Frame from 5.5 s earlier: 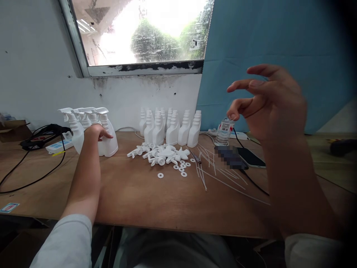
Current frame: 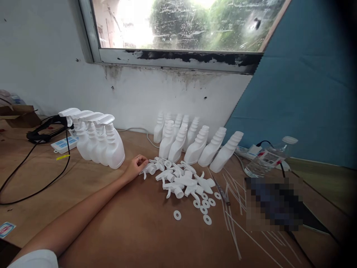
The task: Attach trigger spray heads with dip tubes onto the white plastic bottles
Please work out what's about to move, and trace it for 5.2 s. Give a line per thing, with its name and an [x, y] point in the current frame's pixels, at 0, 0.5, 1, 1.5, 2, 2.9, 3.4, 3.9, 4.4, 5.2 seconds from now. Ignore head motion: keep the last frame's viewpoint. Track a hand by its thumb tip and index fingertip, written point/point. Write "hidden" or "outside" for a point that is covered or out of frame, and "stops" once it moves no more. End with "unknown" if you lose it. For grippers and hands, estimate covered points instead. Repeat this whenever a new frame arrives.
white trigger spray head: [149, 169] [148, 169] [149, 171] [170, 201] [191, 229] [189, 227] stops
white ring gasket: [177, 215] [177, 215] [177, 215] [184, 225] [194, 222] hidden hidden hidden hidden hidden
thin translucent dip tube: hidden hidden hidden hidden hidden hidden hidden hidden outside [242, 208]
left hand: [149, 161]/[148, 163] [150, 170]/[154, 167] [152, 175]/[154, 168] [174, 205]/[176, 193] [193, 237]/[194, 217] [190, 234]/[193, 225] [189, 235]/[190, 214] [189, 234]/[192, 211] [189, 234]/[193, 218] [189, 234]/[194, 219]

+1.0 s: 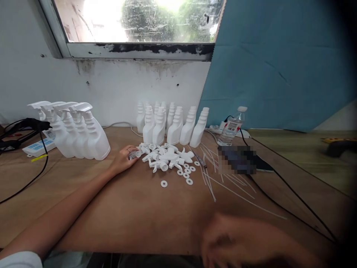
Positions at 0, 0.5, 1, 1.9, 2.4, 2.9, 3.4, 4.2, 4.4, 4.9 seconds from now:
white trigger spray head: [134, 155] [154, 169] [175, 187] stops
white ring gasket: [164, 183] [170, 189] [177, 181] hidden hidden hidden hidden hidden hidden hidden
thin translucent dip tube: hidden hidden hidden hidden hidden hidden [242, 197] [209, 158] [208, 156] [208, 152]
left hand: [138, 157]/[140, 151] [158, 170]/[158, 161] [176, 191]/[176, 178] [174, 191]/[176, 185] [173, 192]/[173, 177] [174, 191]/[174, 173] [174, 191]/[176, 180] stops
right hand: [195, 236]/[200, 249] [173, 191]/[171, 190] [183, 182]/[181, 183] [181, 190]/[175, 188] [180, 193]/[173, 185] [184, 178]/[179, 168] [230, 196]/[236, 192] [203, 171]/[202, 168] [199, 177]/[198, 175] [184, 177]/[182, 178]

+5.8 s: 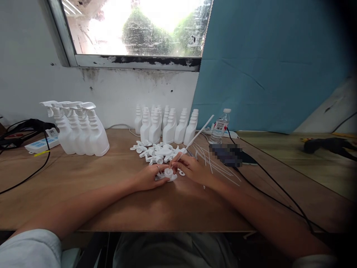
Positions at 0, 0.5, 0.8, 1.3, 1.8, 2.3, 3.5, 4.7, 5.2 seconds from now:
white trigger spray head: [168, 175] [168, 175] [169, 175] [170, 176] [169, 176] [166, 175] [269, 64] [185, 115] [177, 118]
thin translucent dip tube: [195, 139] [194, 139] [187, 139] [192, 144] [185, 139] [164, 145] [196, 91] hidden hidden
white plastic bottle: [146, 127] [146, 127] [146, 127] [146, 127] [146, 127] [146, 127] [140, 115] [172, 156] [171, 159]
left hand: [168, 180]/[174, 171] [168, 180]/[173, 171] [168, 179]/[174, 169] [170, 183]/[174, 172] [169, 179]/[173, 168] [169, 175]/[166, 163] [135, 123]/[137, 114] [161, 159]/[166, 147] [166, 134]/[174, 117]
right hand: [174, 162]/[173, 166] [174, 162]/[174, 166] [170, 162]/[172, 167] [170, 167]/[170, 171] [169, 166]/[171, 171] [176, 168]/[170, 164] [245, 77]/[270, 62] [183, 126]/[186, 119] [176, 130]/[176, 123]

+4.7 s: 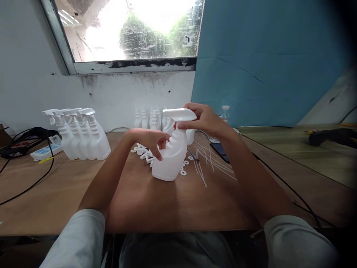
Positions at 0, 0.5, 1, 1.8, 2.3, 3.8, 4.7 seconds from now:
white trigger spray head: [180, 115] [173, 118] [167, 118] [164, 121] [164, 122] [164, 122] [176, 109]
white plastic bottle: [170, 156] [168, 159] [166, 163] [163, 162] [163, 162] [164, 163] [168, 154]
left hand: [160, 159]/[164, 148] [162, 135]/[170, 118] [167, 117]/[168, 113] [161, 121]/[157, 121] [162, 122]/[155, 121] [165, 120]/[159, 120] [167, 164]/[163, 149]
right hand: [179, 126]/[182, 119] [172, 131]/[172, 124] [170, 123]/[162, 128] [163, 130]/[162, 125] [163, 130]/[161, 124] [155, 135]/[159, 130] [165, 124]/[164, 122]

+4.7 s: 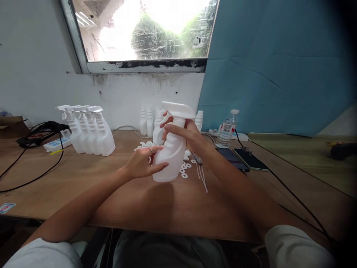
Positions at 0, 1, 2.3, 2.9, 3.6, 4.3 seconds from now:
white trigger spray head: [179, 111] [166, 111] [105, 110] stops
white plastic bottle: [169, 155] [150, 144] [114, 138] stops
white trigger spray head: hidden hidden [159, 161] [160, 161] [167, 172] [170, 180]
white ring gasket: hidden hidden hidden [184, 167] [183, 160] [171, 175]
left hand: [167, 165]/[165, 149] [146, 153]/[142, 141] [119, 141]/[103, 133] [158, 166]/[162, 158] [168, 175]/[170, 166] [169, 183]/[171, 178]
right hand: [167, 125]/[168, 123] [172, 128]/[163, 117] [184, 169]/[181, 170] [186, 168]/[180, 168] [184, 163]/[182, 163] [176, 181]/[174, 179]

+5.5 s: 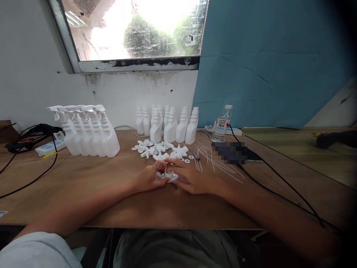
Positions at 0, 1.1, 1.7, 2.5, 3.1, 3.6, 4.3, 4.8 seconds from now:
thin translucent dip tube: hidden [207, 152] [186, 139] [179, 141] [182, 144] [173, 142] [171, 144] [170, 147]
left hand: [168, 180]/[166, 170] [169, 181]/[171, 171] [169, 181]/[174, 169] [170, 182]/[174, 169] [170, 181]/[175, 169] [170, 181]/[175, 170] [169, 181]/[173, 169] [169, 174]/[163, 166]
right hand: [175, 180]/[166, 172] [206, 158]/[213, 161] [172, 166]/[173, 169] [172, 170]/[171, 172] [174, 172]/[171, 173] [171, 167]/[173, 170] [171, 168]/[170, 171] [177, 174]/[167, 173]

